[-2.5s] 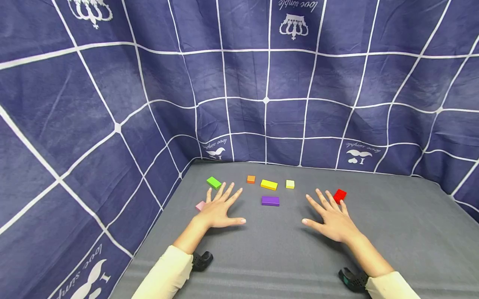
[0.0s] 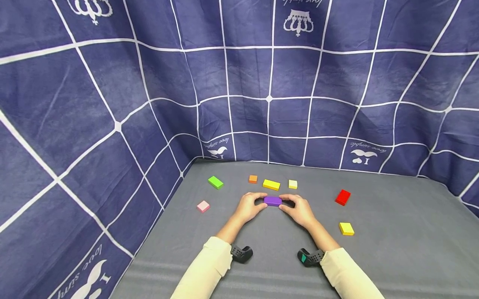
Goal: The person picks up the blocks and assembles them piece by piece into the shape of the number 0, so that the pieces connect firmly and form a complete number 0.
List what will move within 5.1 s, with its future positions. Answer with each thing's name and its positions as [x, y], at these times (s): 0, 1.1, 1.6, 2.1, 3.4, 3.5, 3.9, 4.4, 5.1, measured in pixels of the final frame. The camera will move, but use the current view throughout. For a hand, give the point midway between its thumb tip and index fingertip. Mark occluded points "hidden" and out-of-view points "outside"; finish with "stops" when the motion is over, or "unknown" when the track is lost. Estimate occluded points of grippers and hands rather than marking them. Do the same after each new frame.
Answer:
purple rectangular block: [273, 201] [274, 204] [276, 212] [277, 221] [277, 233] stops
left hand: [265, 202] [267, 207] [268, 214] [268, 224] [267, 237] stops
right hand: [278, 203] [279, 207] [281, 215] [282, 226] [282, 239] stops

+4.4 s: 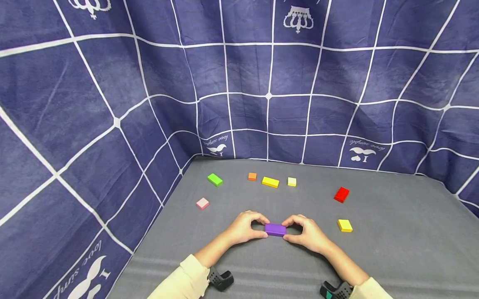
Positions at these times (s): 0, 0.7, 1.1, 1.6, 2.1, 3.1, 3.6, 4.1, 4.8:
pink square block: [203, 203] [203, 203] [203, 203] [203, 203] [203, 203] [207, 203] [224, 205] [237, 209] [253, 216]
left hand: [266, 234] [267, 232] [255, 217] [219, 196] [200, 200] [206, 205] [224, 208] [238, 212] [253, 219]

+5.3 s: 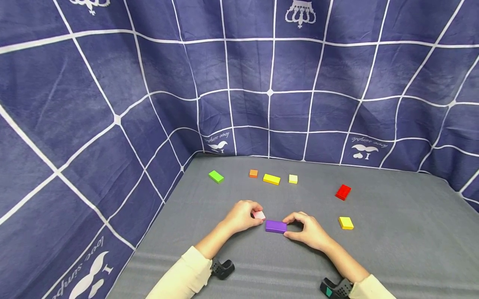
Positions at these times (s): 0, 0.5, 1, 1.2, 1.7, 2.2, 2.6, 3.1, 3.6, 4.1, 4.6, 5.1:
left hand: [260, 219] [261, 221] [263, 218] [268, 222] [270, 227] stops
right hand: [282, 232] [282, 232] [282, 232] [282, 232] [282, 232] [282, 232] [283, 232] [296, 229] [322, 222] [339, 221] [342, 226] [340, 227]

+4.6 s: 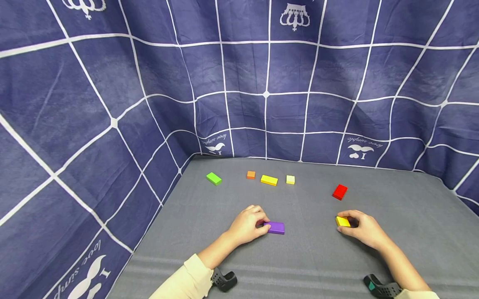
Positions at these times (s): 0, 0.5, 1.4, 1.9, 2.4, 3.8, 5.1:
yellow square block: [344, 223] [340, 223] [316, 219] [303, 219] [294, 220] [290, 222] [289, 222]
right hand: [339, 226] [337, 226] [313, 222] [301, 222] [291, 223] [286, 226] [282, 227]

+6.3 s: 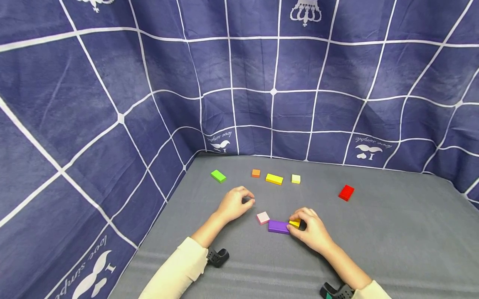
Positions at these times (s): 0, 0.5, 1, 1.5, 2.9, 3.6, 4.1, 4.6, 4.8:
green rectangular block: [219, 176] [219, 176] [219, 176] [219, 176] [230, 178] [244, 186] [252, 191] [258, 196] [260, 198]
left hand: [251, 202] [233, 189] [221, 179] [217, 176] [227, 180] [241, 188] [250, 193] [256, 199] [258, 200]

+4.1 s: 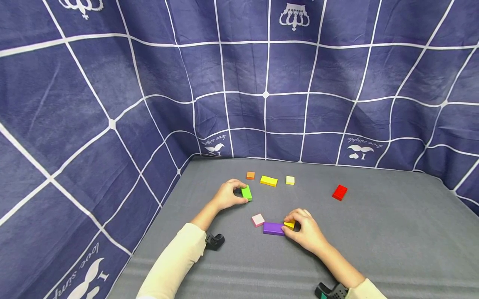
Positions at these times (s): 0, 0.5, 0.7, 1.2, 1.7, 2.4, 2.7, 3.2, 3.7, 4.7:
green rectangular block: [246, 194] [252, 198] [254, 200] [256, 204] stops
left hand: [245, 196] [251, 201] [252, 202] [254, 207] [254, 208] [255, 210] [257, 216] stops

